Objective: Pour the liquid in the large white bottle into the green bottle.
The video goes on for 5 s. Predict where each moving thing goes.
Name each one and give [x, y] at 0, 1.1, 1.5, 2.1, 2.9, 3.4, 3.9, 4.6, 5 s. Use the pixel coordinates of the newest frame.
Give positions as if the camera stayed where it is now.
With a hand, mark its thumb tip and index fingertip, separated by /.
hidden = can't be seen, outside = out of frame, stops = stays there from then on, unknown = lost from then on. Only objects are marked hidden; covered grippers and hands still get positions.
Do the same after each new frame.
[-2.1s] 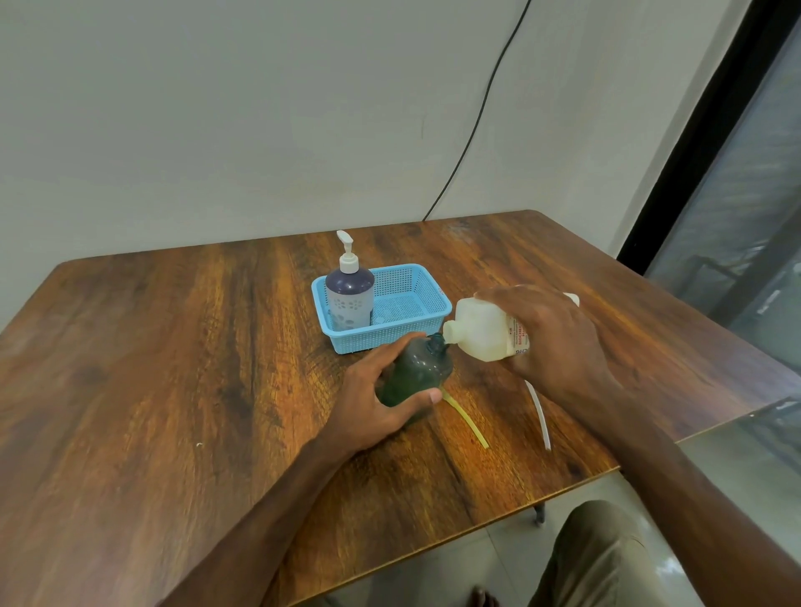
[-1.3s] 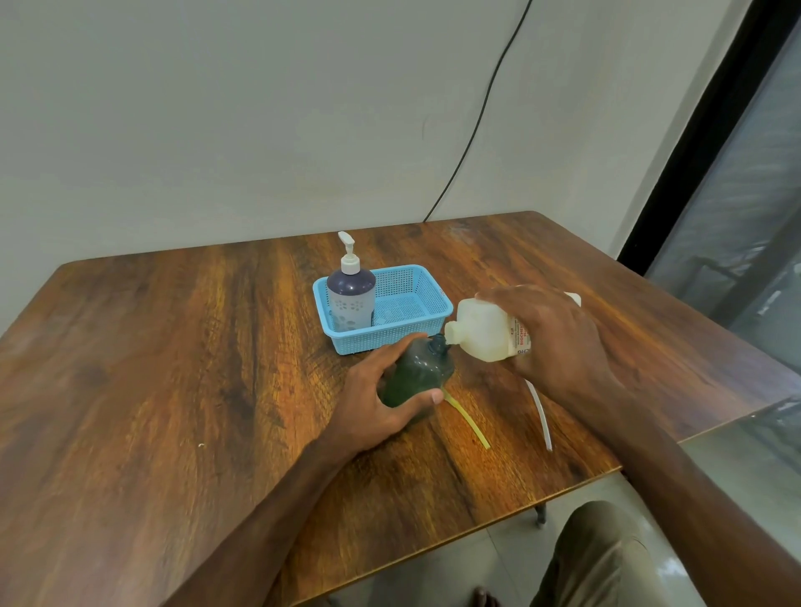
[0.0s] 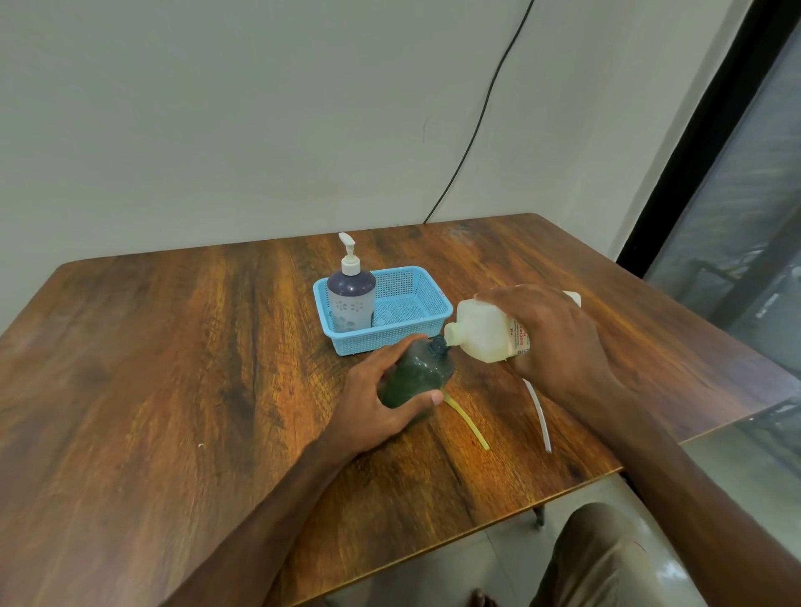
large white bottle: [503, 329] [502, 328] [503, 327] [501, 328] [501, 327] [501, 326] [498, 330] [487, 342] [492, 340]
right hand: [499, 365]/[487, 294] [496, 360]/[486, 293] [497, 361]/[485, 297] [498, 362]/[484, 296] [495, 357]/[481, 294] [493, 356]/[481, 294] [493, 357]/[482, 292] [471, 359]/[497, 303] [475, 349]/[514, 304]

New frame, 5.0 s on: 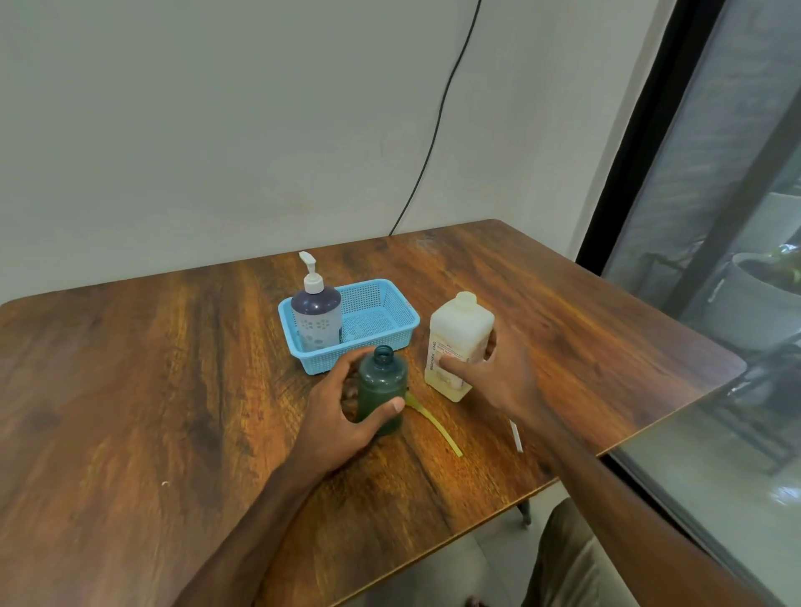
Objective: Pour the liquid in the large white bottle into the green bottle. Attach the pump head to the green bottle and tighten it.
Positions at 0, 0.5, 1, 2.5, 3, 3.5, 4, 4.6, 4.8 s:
green bottle: [382, 388] [379, 388] [363, 386] [366, 386] [364, 383] [366, 385] [373, 388] [387, 386] [389, 384]
green pump head with yellow tube: [416, 403] [416, 403] [396, 386] [376, 264] [365, 334] [369, 338] [370, 340] [385, 341] [385, 336]
left hand: [402, 402]/[377, 349] [402, 400]/[371, 349] [387, 396]/[353, 348] [391, 396]/[359, 345] [391, 396]/[361, 345] [394, 396]/[363, 345] [359, 388]/[352, 339] [397, 348]/[378, 325] [397, 344]/[381, 325]
right hand: [441, 358]/[477, 310] [484, 374]/[497, 351] [391, 388]/[388, 382] [384, 275]/[381, 244] [368, 349]/[372, 317] [368, 360]/[376, 324] [365, 384]/[378, 341] [370, 400]/[392, 345] [369, 398]/[395, 341]

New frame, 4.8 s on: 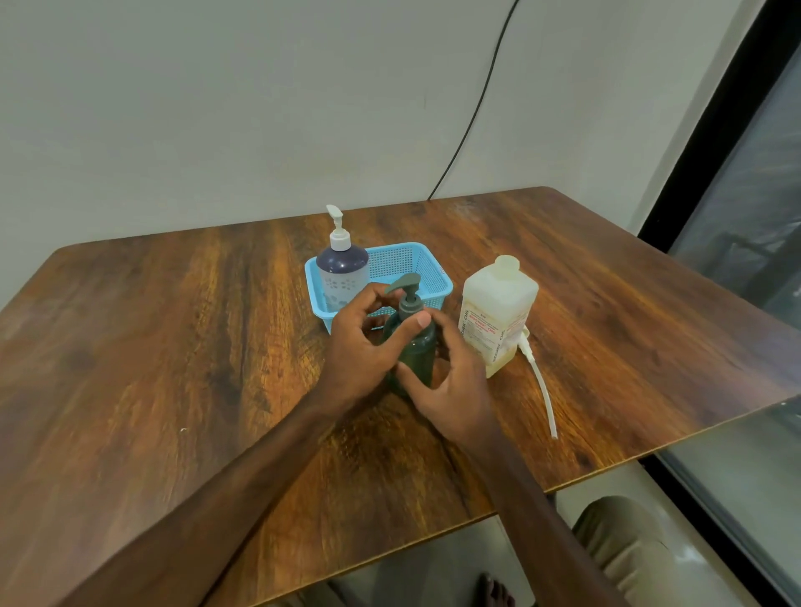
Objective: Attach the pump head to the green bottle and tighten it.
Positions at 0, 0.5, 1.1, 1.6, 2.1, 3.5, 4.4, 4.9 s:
green pump head with yellow tube: [408, 294] [409, 291] [415, 287] [423, 283] [416, 291] [417, 286] stops
left hand: [424, 308]/[408, 287] [406, 317]/[412, 293] [430, 311]/[422, 294] [415, 308]/[436, 287] [434, 312]/[408, 291] [423, 360]/[424, 321] stops
right hand: [392, 365]/[424, 307] [390, 364]/[425, 306] [396, 363]/[429, 305] [403, 357]/[435, 306] [400, 361]/[426, 311] [400, 304]/[420, 275] [422, 303]/[433, 261] [408, 306]/[433, 265]

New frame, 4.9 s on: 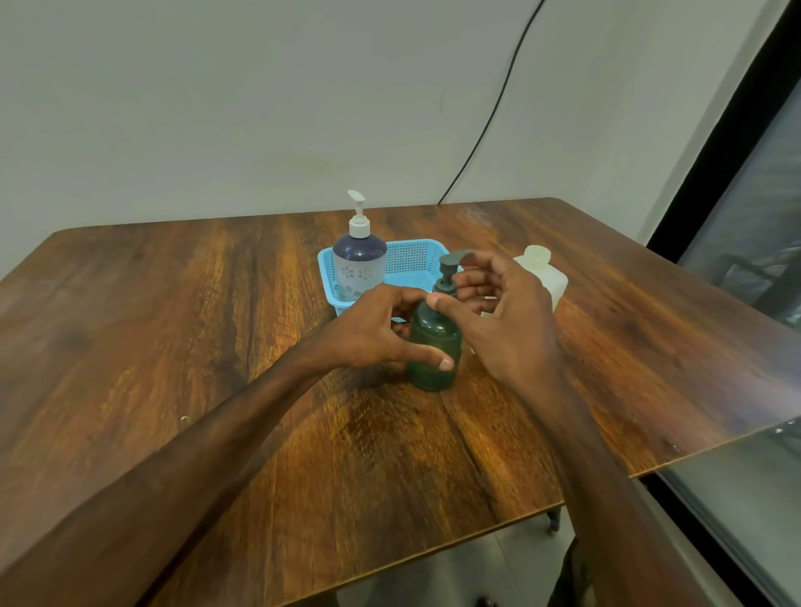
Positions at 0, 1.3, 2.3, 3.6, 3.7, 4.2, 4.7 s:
green bottle: [434, 344] [433, 346] [435, 345] [432, 347] [433, 345] [431, 328] [418, 236]
green pump head with yellow tube: [449, 272] [448, 278] [445, 277] [442, 279] [444, 278] [438, 265] [432, 177]
left hand: [442, 354]/[446, 315] [443, 355]/[448, 316] [443, 353]/[448, 312] [445, 353]/[453, 312] [443, 353]/[446, 320] [387, 321]/[393, 290] [380, 308]/[392, 285]
right hand: [435, 292]/[461, 251] [425, 297]/[468, 245] [437, 302]/[454, 275] [433, 303]/[450, 268] [429, 304]/[449, 266] [399, 314]/[442, 268] [395, 217]/[430, 201]

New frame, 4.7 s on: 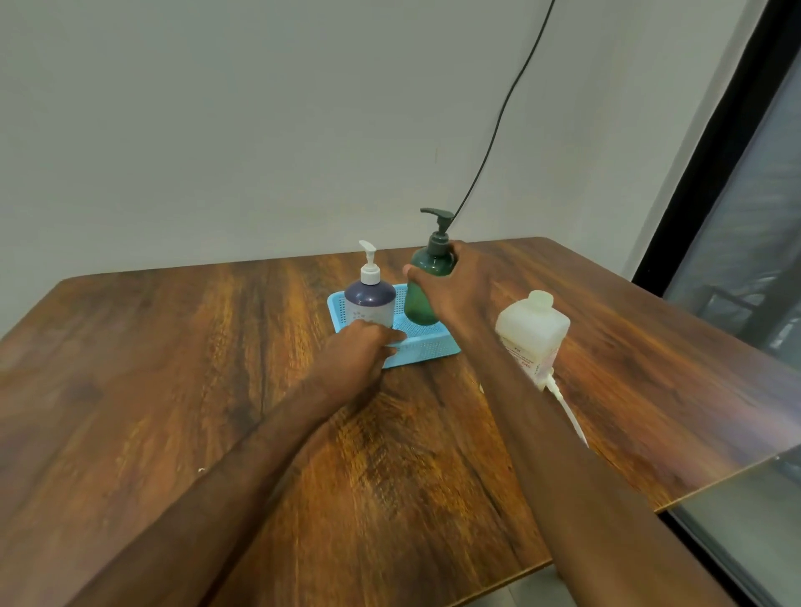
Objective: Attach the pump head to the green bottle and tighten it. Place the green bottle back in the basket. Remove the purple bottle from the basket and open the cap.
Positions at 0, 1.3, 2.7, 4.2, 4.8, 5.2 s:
green bottle: [429, 284] [428, 305] stops
green pump head with yellow tube: [439, 229] [424, 254] stops
purple bottle with white label: [369, 305] [372, 310] [442, 404] stops
white pump head with clear tube: [369, 264] [369, 264] [444, 332] stops
left hand: [391, 350]/[401, 328] [388, 357]/[351, 320] [458, 414]/[442, 350] [451, 418]/[449, 357] [446, 418]/[446, 360] [443, 419]/[445, 361]
right hand: [405, 265]/[436, 249] [356, 306]/[391, 281] [436, 357]/[463, 322] [436, 345]/[452, 317] [438, 339]/[458, 315] [433, 344]/[456, 308]

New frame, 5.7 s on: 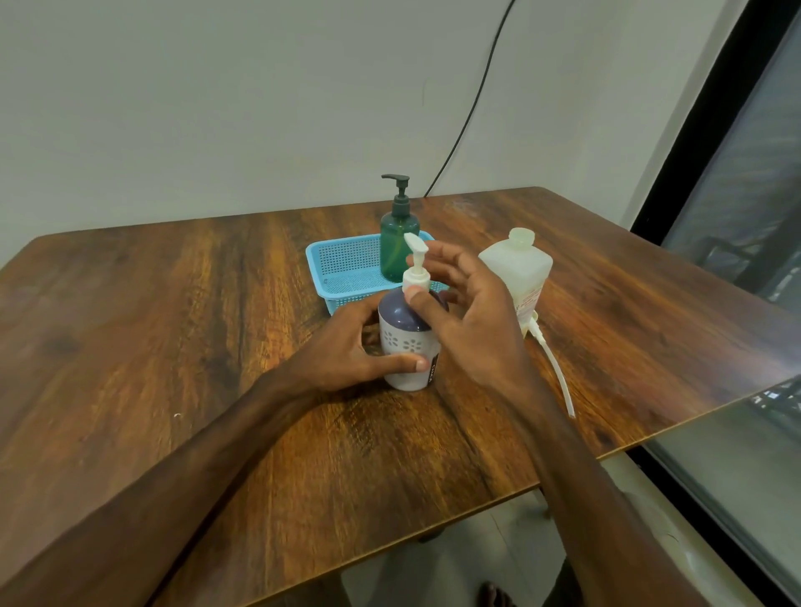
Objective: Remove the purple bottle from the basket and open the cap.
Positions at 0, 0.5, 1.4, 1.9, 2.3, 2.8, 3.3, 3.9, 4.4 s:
white pump head with clear tube: [416, 265] [417, 268] [415, 261] [417, 263] [417, 266] [446, 184] [492, 124] [456, 306] [450, 340]
right hand: [410, 287]/[426, 245] [427, 282]/[419, 243] [413, 270]/[430, 242] [414, 274]/[423, 253] [402, 277]/[424, 255] [445, 199]/[442, 175] [486, 127]/[487, 117] [452, 317]/[457, 297] [447, 341]/[453, 317]

